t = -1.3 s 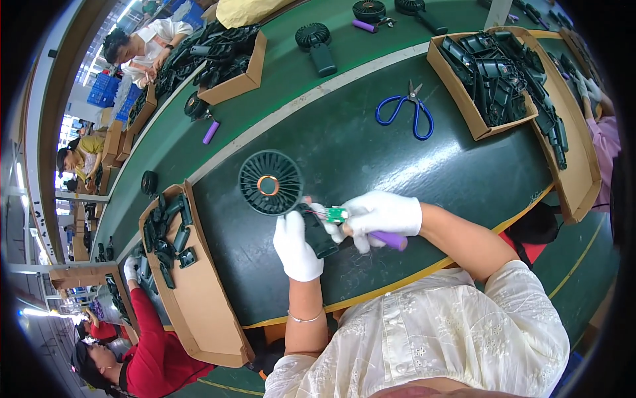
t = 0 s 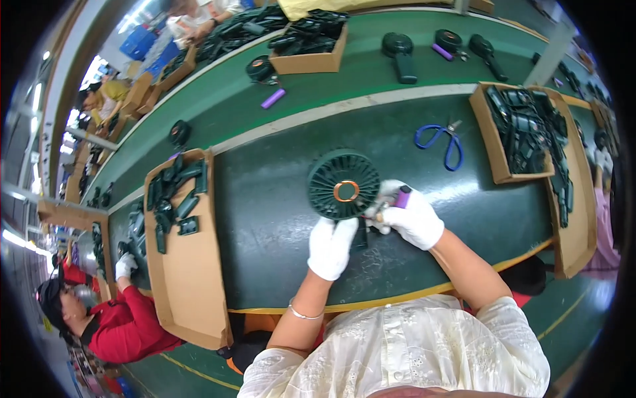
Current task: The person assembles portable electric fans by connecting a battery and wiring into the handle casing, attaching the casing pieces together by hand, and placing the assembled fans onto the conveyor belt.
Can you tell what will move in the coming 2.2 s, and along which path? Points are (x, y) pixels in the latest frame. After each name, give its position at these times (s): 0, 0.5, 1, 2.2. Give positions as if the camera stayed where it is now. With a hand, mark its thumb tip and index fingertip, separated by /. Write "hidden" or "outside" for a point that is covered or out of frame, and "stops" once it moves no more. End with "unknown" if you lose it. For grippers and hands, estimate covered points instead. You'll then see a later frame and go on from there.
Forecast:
purple battery with wired circuit board: (401, 198) (409, 195) (393, 213) (380, 223)
left hand: (348, 219)/(350, 208) (349, 210)/(358, 205) (351, 208)/(358, 209) (344, 200)/(360, 207)
right hand: (379, 216)/(368, 193) (386, 202)/(382, 192) (371, 213)/(366, 193) (370, 218)/(363, 210)

